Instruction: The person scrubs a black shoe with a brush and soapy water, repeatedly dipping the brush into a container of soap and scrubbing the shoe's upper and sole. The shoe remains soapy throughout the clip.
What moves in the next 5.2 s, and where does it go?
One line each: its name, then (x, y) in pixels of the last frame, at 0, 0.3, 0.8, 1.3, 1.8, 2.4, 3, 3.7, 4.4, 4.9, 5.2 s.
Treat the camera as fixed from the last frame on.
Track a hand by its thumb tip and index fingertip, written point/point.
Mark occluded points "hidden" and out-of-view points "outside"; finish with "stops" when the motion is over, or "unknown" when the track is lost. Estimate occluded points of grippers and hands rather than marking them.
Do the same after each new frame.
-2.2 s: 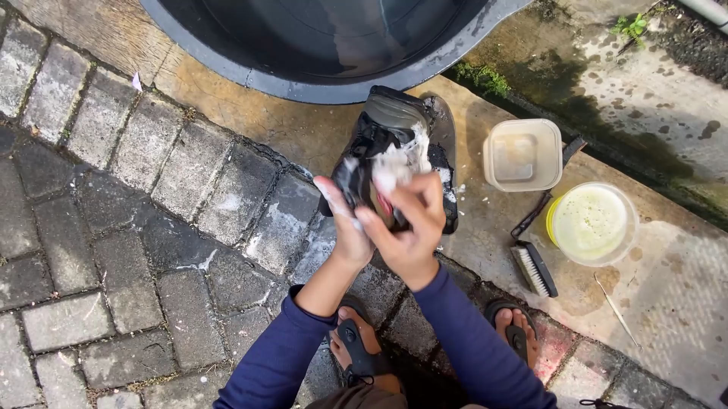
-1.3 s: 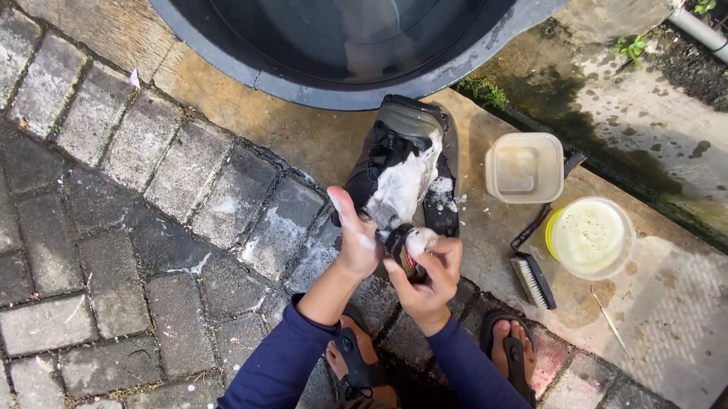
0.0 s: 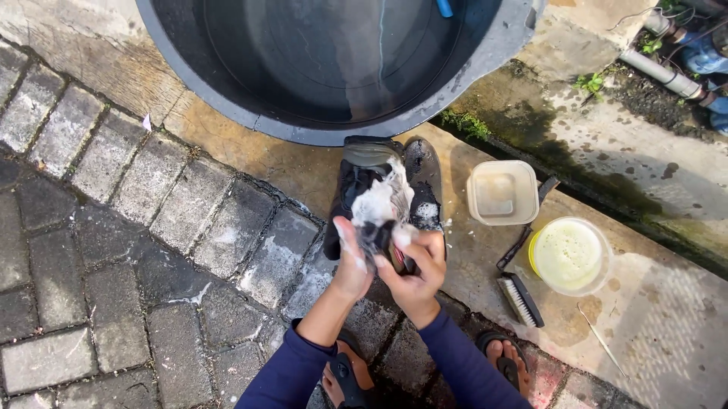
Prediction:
black soapy shoe: (371, 193) (358, 204) (352, 209) (339, 216) (350, 215) (336, 227) (346, 240) (346, 269) (347, 279) (349, 275) (355, 275)
small dark scrub brush with red label: (392, 245) (390, 252) (392, 235) (370, 208) (391, 247) (376, 222) (402, 255) (405, 240) (391, 248) (377, 259) (394, 243)
left hand: (333, 215)/(389, 188) (319, 219)/(355, 196) (327, 243)/(332, 229) (347, 255)/(349, 238) (355, 247)/(359, 231) (369, 267)/(366, 242) (357, 289)/(355, 272) (354, 329)/(385, 306) (352, 333)/(378, 309) (369, 319)/(382, 301) (362, 332)/(386, 311)
right hand: (382, 257)/(398, 241) (376, 263)/(390, 245) (376, 245)/(389, 226) (349, 223)/(368, 193) (377, 252)/(390, 234) (358, 237)/(372, 209) (385, 265)/(396, 249) (409, 229)/(408, 209) (386, 246)/(392, 220) (379, 264)/(384, 235) (390, 252)/(396, 226)

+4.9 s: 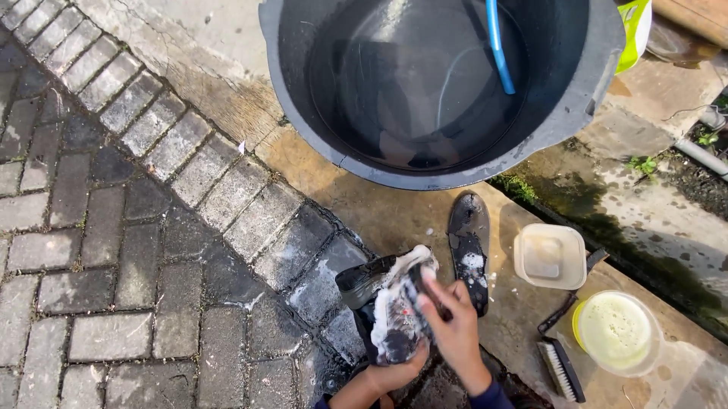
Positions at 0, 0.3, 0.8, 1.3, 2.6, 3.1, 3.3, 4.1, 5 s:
black soapy shoe: (389, 304) (396, 304) (379, 306) (378, 287) (378, 270) (379, 267) (384, 268) stops
small dark scrub brush with red label: (425, 290) (442, 278) (426, 286) (488, 257) (428, 240) (430, 240) (458, 293) (463, 301) (470, 286)
left hand: (402, 351)/(418, 335) (396, 362)/(421, 346) (376, 364)/(409, 348) (398, 325)/(392, 305) (416, 271)/(417, 279) (414, 273)/(413, 270) (417, 273)/(417, 276) (416, 273)/(414, 275) (412, 275)/(412, 280)
right hand: (427, 295)/(434, 268) (438, 285)/(447, 262) (421, 298)/(429, 275) (486, 259)/(495, 243) (427, 247)/(431, 232) (425, 251)/(429, 235) (450, 294)/(455, 278) (449, 297)/(455, 281) (457, 288)/(464, 272)

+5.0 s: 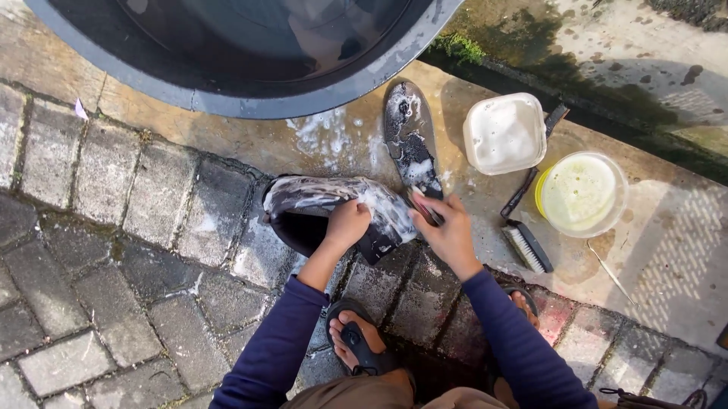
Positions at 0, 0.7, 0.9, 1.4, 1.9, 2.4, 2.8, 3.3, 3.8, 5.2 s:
black soapy shoe: (332, 208) (328, 208) (328, 210) (333, 209) (339, 212) (343, 218) (346, 220) (348, 217) (337, 221) (325, 221)
small dark scrub brush with red label: (424, 207) (386, 191) (401, 210) (450, 228) (522, 237) (411, 263) (417, 214) (500, 132) (391, 194) (365, 177)
left hand: (361, 208)/(365, 212) (359, 208)/(360, 207) (362, 210)/(361, 205) (366, 210)/(359, 212) (393, 259)/(407, 249) (337, 236)/(329, 205) (340, 230)/(318, 228) (343, 227)/(340, 224) (351, 207)/(340, 208) (331, 219)/(341, 217)
right hand: (411, 214)/(415, 193) (381, 197)/(382, 180) (392, 216)/(395, 197) (445, 240)/(439, 218) (520, 257)/(515, 237) (425, 265)/(416, 248) (420, 203)/(418, 196) (492, 151)/(512, 122) (387, 206)/(378, 182) (356, 192)/(363, 172)

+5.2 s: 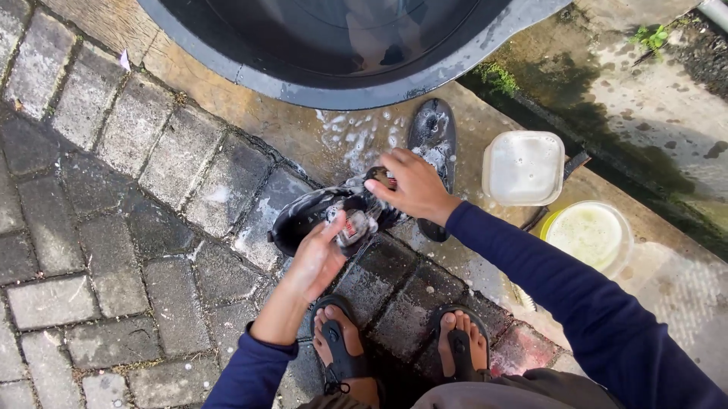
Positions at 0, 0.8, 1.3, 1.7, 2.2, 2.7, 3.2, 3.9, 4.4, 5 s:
black soapy shoe: (336, 216) (359, 205) (363, 203) (363, 205) stops
small dark scrub brush with red label: (381, 182) (481, 154) (494, 185) (385, 203) (392, 197) (386, 217) (366, 252) (380, 214) (359, 235) (355, 243)
left hand: (342, 214)/(351, 215) (357, 221)/(340, 228) (342, 226)/(355, 211) (345, 231)/(354, 225) (340, 241)/(357, 215) (337, 237)/(353, 216) (336, 241)/(350, 225) (340, 243)/(353, 218) (357, 254)/(367, 242) (366, 260)/(374, 241)
right hand: (369, 194)/(380, 176) (465, 189)/(494, 152) (477, 178)/(490, 165) (380, 219)/(375, 186) (383, 221)/(376, 188) (378, 234)/(368, 202) (367, 249)/(354, 216) (371, 230)/(361, 198) (360, 235)/(346, 206) (352, 256)/(338, 224)

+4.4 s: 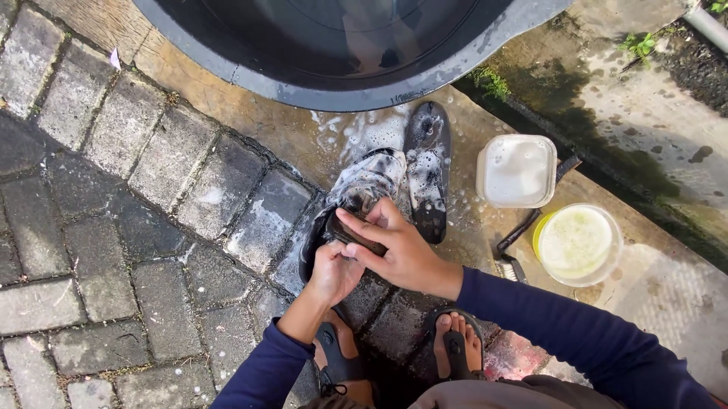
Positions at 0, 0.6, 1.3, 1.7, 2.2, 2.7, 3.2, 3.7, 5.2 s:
black soapy shoe: (355, 202) (354, 206) (358, 199) (355, 199) (347, 224) (358, 202) (348, 220) (361, 198) (361, 207)
small dark scrub brush with red label: (356, 233) (352, 241) (336, 255) (339, 268) (372, 202) (336, 258) (362, 190) (343, 247) (516, 152)
left hand: (352, 252)/(363, 241) (361, 258)/(369, 239) (368, 257)/(376, 240) (370, 257)/(365, 212) (368, 244)/(371, 227) (336, 223)/(318, 243) (377, 248)/(378, 227) (340, 222)/(354, 224) (349, 224)/(359, 218)
right hand: (357, 234)/(343, 204) (349, 254)/(335, 222) (346, 269)/(324, 229) (343, 282)/(327, 241) (354, 224)/(356, 201) (347, 210)/(354, 192) (344, 211)/(351, 192) (337, 252)/(343, 229) (499, 176)/(529, 151)

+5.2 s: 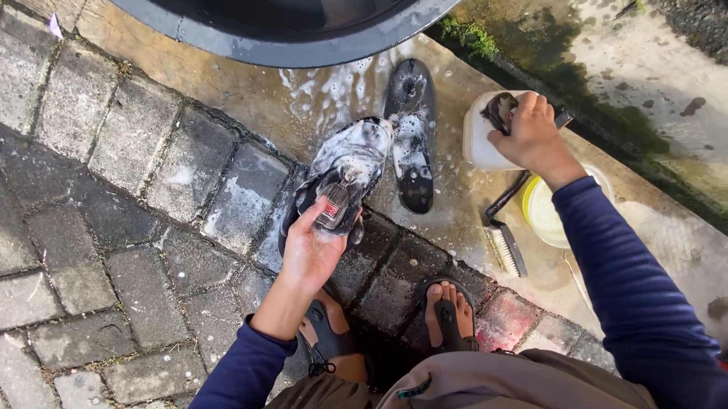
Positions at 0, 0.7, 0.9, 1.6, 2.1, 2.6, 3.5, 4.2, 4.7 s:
black soapy shoe: (339, 182) (334, 184) (334, 179) (329, 190) (340, 180) (334, 184) (344, 187) (316, 198) (328, 186)
small dark scrub brush with red label: (503, 114) (380, 170) (341, 205) (364, 177) (325, 257) (353, 183) (496, 122) (322, 168) (342, 234)
left hand: (326, 201)/(337, 194) (311, 189)/(341, 186) (311, 199)/(336, 194) (313, 201)/(337, 192) (303, 195)/(345, 193) (313, 200)/(340, 194) (319, 223)/(320, 213) (324, 208)/(327, 204) (312, 192)/(318, 188)
right hand: (486, 141)/(516, 111) (375, 194)/(374, 155) (332, 224)/(331, 191) (345, 199)/(350, 176) (323, 258)/(324, 227) (337, 204)/(339, 180) (489, 145)/(511, 116) (321, 190)/(321, 150) (334, 226)/(345, 191)

